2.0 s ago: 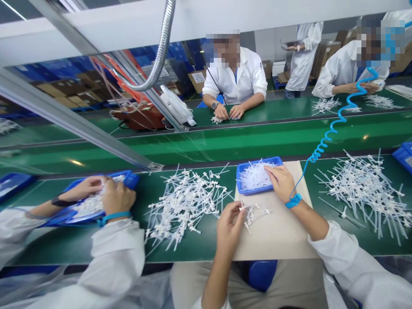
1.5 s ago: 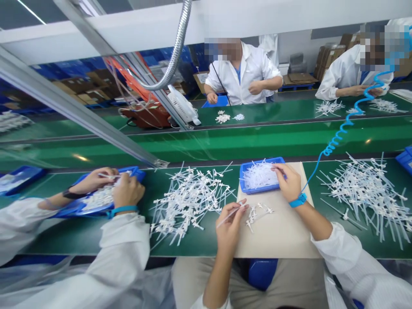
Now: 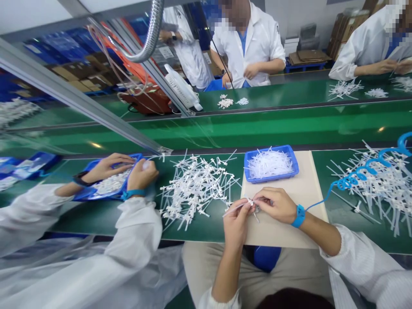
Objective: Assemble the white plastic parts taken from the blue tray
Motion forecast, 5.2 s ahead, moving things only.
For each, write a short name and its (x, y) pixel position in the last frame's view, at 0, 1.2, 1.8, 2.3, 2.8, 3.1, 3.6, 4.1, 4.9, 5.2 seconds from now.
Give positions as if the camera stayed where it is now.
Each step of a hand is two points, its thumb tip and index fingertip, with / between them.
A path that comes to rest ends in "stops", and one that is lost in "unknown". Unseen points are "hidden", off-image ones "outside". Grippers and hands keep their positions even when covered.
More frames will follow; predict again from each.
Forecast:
left hand: (249, 202)/(248, 201) (252, 203)/(251, 202) (251, 205)/(252, 205) (247, 208)/(249, 208) (248, 206)/(248, 204) (250, 204)/(243, 195) (263, 206)/(260, 193) (261, 208)/(263, 193) (257, 212)/(268, 209) (255, 211)/(266, 211)
right hand: (256, 201)/(252, 205) (255, 202)/(254, 207) (255, 205)/(254, 210) (254, 205)/(252, 205) (254, 203)/(251, 206) (259, 200)/(257, 199) (370, 181)/(376, 172) (268, 196)/(264, 191) (271, 201)/(265, 199) (274, 200)/(269, 200)

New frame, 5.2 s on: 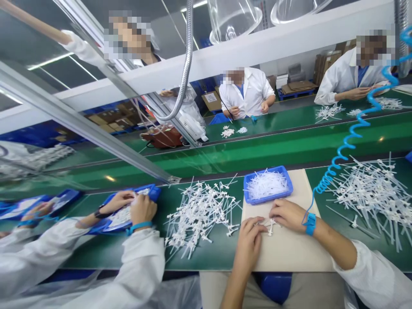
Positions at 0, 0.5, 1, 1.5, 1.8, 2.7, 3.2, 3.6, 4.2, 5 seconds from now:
white plastic connector with thin tubes: hidden (278, 222) (278, 222) (276, 219) (272, 213) (275, 190) (274, 189) (275, 194) stops
short translucent plastic tube: hidden hidden hidden hidden (252, 187) (267, 191) (268, 191) hidden hidden hidden
left hand: (256, 233)/(267, 232) (254, 233)/(266, 231) (245, 198)/(254, 189) (247, 193)/(253, 191) (252, 190)/(255, 189) (269, 190)/(272, 191) (266, 195)/(270, 192) (271, 196)/(274, 196) stops
right hand: (274, 219)/(269, 220) (279, 218)/(274, 224) (282, 217)/(275, 223) (280, 217)/(273, 222) (277, 210)/(268, 213) (281, 190)/(274, 187) (278, 190)/(274, 190) (278, 193)/(277, 194) (277, 195)/(278, 192) (275, 196)/(275, 196)

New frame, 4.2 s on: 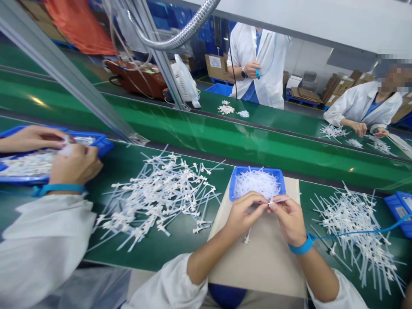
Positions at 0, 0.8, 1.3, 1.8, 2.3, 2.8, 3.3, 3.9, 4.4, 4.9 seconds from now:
left hand: (266, 204)/(267, 205) (265, 206)/(268, 208) (265, 207)/(269, 209) (267, 203)/(267, 204) (265, 202)/(269, 206) (264, 201)/(266, 202) (265, 203)/(266, 203) (266, 204)/(269, 199) (239, 183)/(242, 170) (236, 181)/(240, 169)
right hand: (270, 205)/(270, 201) (269, 206)/(268, 205) (269, 206)/(266, 207) (269, 204)/(269, 201) (269, 204)/(268, 204) (270, 203)/(269, 200) (270, 204)/(267, 203) (274, 200)/(273, 199) (326, 205)/(325, 208) (314, 214)/(313, 201)

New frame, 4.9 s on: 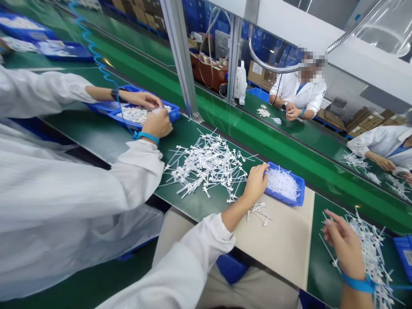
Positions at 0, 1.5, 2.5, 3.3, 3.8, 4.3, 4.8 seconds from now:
white plastic connector with thin tubes: hidden (269, 212) (278, 207) (294, 198) (291, 198) (290, 196) (291, 199)
short translucent plastic tube: hidden (271, 169) (280, 178) (283, 192) hidden hidden hidden
left hand: (265, 174)/(271, 166) (267, 170)/(272, 169) (276, 180)/(283, 178) (281, 190)/(284, 192) (284, 196)/(287, 198) stops
right hand: (328, 223)/(327, 213) (268, 216)/(264, 207) (279, 208)/(273, 205) (296, 199)/(293, 196) (294, 200)/(291, 199) (291, 200)/(288, 196) (295, 200)/(290, 198)

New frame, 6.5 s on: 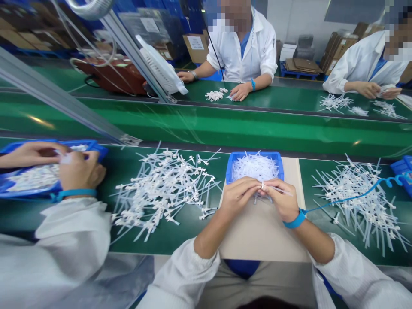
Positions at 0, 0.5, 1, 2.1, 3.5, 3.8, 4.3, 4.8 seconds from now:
left hand: (258, 186)/(263, 189) (260, 185)/(261, 188) (259, 183)/(259, 184) (260, 186)/(261, 186) (258, 206)/(262, 192) (255, 205)/(263, 199) (254, 203)/(262, 197) (248, 204)/(249, 195)
right hand: (262, 187)/(263, 186) (264, 186)/(264, 186) (263, 183)/(262, 181) (264, 187)/(264, 186) (350, 205)/(342, 190) (303, 206)/(294, 200) (267, 200)/(260, 196) (262, 205)/(257, 195)

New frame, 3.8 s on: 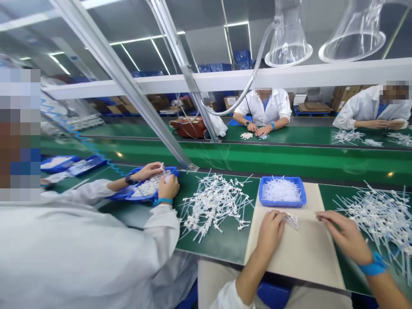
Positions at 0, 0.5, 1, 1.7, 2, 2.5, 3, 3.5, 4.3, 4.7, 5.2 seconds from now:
white plastic connector with thin tubes: hidden (287, 216) (282, 215) (287, 218) (287, 221) (296, 208) (298, 206) (304, 201) stops
short translucent plastic tube: hidden hidden hidden hidden hidden hidden (274, 188) (285, 186) (296, 203) hidden hidden
left hand: (281, 222)/(288, 216) (282, 218)/(288, 213) (277, 217)/(276, 211) (282, 220)/(286, 220) (282, 221)/(285, 223) (276, 199)/(281, 193) (275, 189)/(276, 189) (285, 187)/(288, 185) (297, 204)/(299, 206) stops
right hand: (325, 221)/(316, 216) (292, 216)/(286, 213) (289, 219)/(283, 211) (291, 218)/(284, 212) (287, 223)/(280, 217) (294, 208)/(293, 213) (297, 204)/(296, 207) (304, 199)/(303, 201) (301, 201)/(299, 203) stops

